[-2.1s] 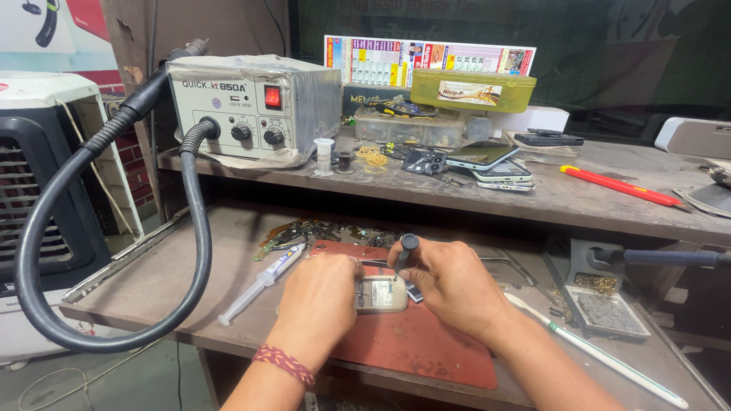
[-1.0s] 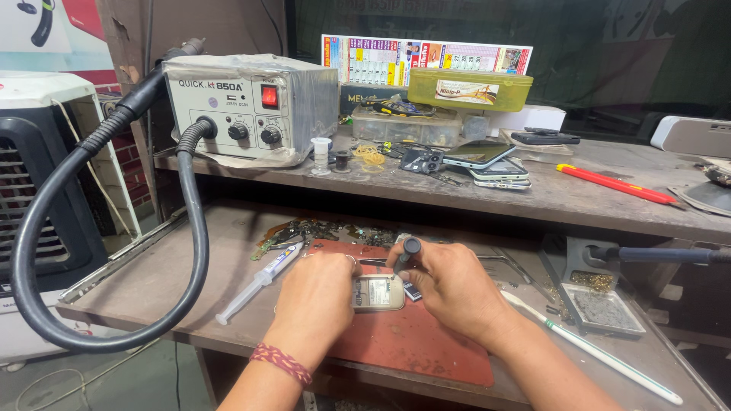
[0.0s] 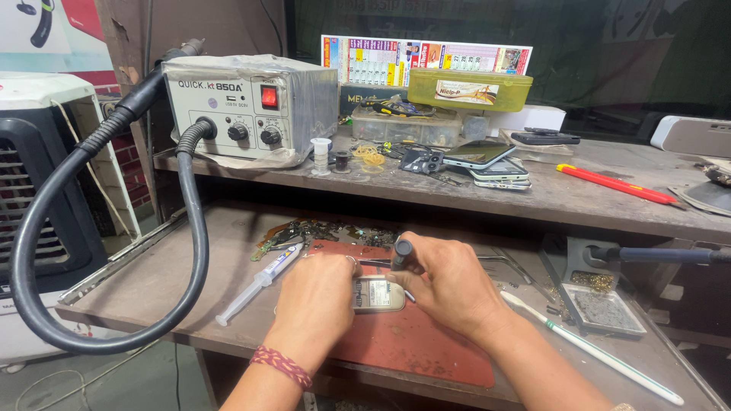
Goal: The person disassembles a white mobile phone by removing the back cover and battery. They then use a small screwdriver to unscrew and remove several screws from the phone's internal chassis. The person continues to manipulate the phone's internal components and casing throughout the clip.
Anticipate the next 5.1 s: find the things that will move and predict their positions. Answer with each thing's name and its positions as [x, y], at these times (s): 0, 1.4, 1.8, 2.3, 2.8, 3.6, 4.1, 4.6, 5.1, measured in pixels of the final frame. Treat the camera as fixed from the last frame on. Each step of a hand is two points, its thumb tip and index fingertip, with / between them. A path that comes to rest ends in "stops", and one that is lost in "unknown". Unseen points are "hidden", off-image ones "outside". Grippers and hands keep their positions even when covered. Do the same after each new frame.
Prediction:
small dark precision screwdriver: [400, 258] [410, 246] [406, 253] [404, 254] [418, 259] [414, 252] [418, 239] [408, 252] [408, 253]
right hand: [394, 277]/[406, 263] [391, 267]/[399, 251] [401, 276]/[395, 265] [381, 269]/[400, 263] [393, 272]/[398, 273] [388, 267]/[412, 264] [406, 265]/[405, 251] [396, 270]/[396, 259] [397, 271]/[393, 262]

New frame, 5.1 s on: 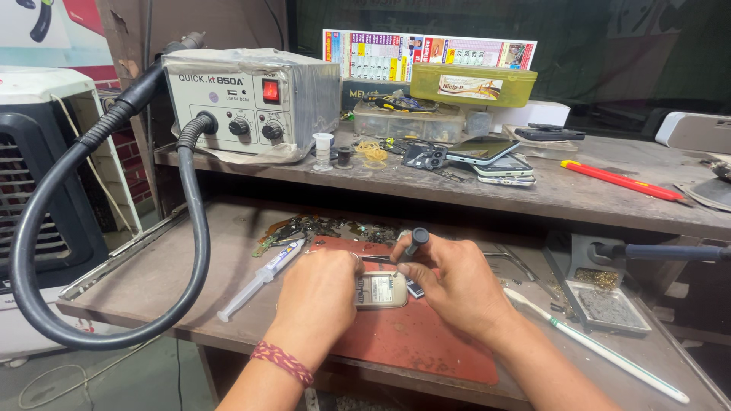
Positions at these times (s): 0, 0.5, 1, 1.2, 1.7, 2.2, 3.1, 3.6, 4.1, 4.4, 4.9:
right hand: [401, 267]/[396, 257] [390, 270]/[404, 258] [383, 255]/[399, 252] [394, 255]/[398, 235] [402, 265]/[399, 257] [384, 258]/[396, 253] [389, 259]/[407, 251] [410, 266]/[403, 253] [393, 251]/[400, 245] [394, 263]/[382, 251] [385, 254]/[398, 247]

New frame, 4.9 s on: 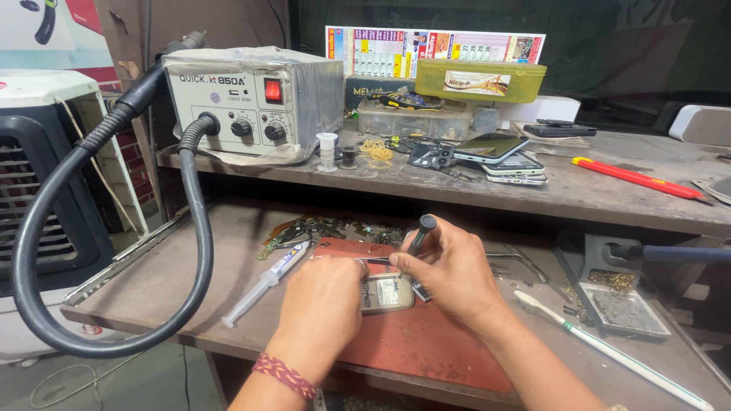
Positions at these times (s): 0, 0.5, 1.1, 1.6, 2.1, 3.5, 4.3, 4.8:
small dark precision screwdriver: [417, 242] [409, 246] [411, 244] [411, 240] [406, 249] [396, 249] [405, 247] [420, 250]
right hand: [392, 258]/[406, 250] [392, 269]/[404, 259] [399, 268]/[391, 254] [407, 259]/[403, 247] [401, 268]/[398, 254] [388, 271]/[414, 264] [396, 262]/[391, 254] [395, 268]/[408, 248]

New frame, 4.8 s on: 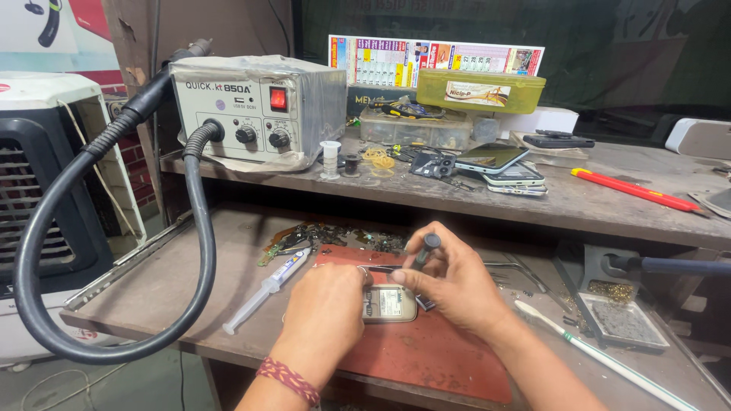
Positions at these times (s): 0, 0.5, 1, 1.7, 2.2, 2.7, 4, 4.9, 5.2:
small dark precision screwdriver: [421, 258] [413, 259] [406, 256] [425, 257] [417, 254] [422, 253] [435, 264] [421, 244] [421, 238]
right hand: [396, 276]/[409, 256] [392, 278]/[418, 269] [400, 275]/[397, 258] [396, 275]/[413, 260] [400, 269]/[412, 262] [408, 273]/[405, 258] [403, 273]/[438, 275] [401, 263]/[417, 252] [403, 258]/[405, 251]

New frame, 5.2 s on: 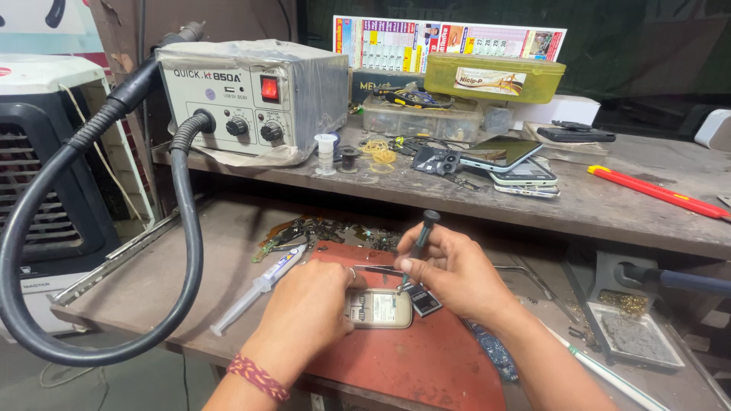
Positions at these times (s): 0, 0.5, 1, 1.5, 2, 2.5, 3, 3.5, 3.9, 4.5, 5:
small dark precision screwdriver: [418, 244] [415, 253] [430, 262] [427, 263] [419, 271] [417, 272] [410, 271] [403, 261] [399, 254] [418, 263] [400, 254]
left hand: [341, 317]/[362, 287] [339, 313]/[357, 289] [336, 314]/[356, 285] [336, 308]/[355, 289] [335, 312]/[356, 292] [335, 313]/[357, 292] [336, 315]/[359, 292] [338, 323]/[354, 301] [402, 259]/[393, 240] [420, 254]/[425, 239] [407, 245]/[399, 229]
right hand: [398, 265]/[401, 257] [409, 274]/[403, 267] [419, 279]/[409, 269] [420, 284]/[410, 273] [412, 290]/[401, 278] [411, 292]/[399, 277] [402, 291]/[398, 276] [398, 280]/[396, 272] [397, 280]/[400, 267] [414, 287]/[409, 279] [399, 274]/[390, 258]

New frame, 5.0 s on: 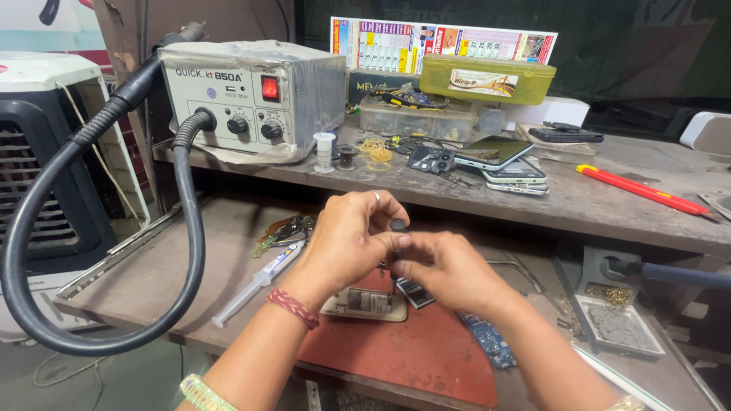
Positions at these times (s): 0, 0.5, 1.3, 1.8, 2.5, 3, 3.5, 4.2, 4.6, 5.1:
left hand: [403, 240]/[394, 224] [398, 234]/[388, 220] [409, 232]/[406, 219] [414, 240]/[405, 219] [402, 238]/[404, 223] [404, 238]/[407, 222] [402, 240]/[407, 221] [402, 238]/[422, 212] [414, 240]/[418, 224] [408, 242]/[395, 230]

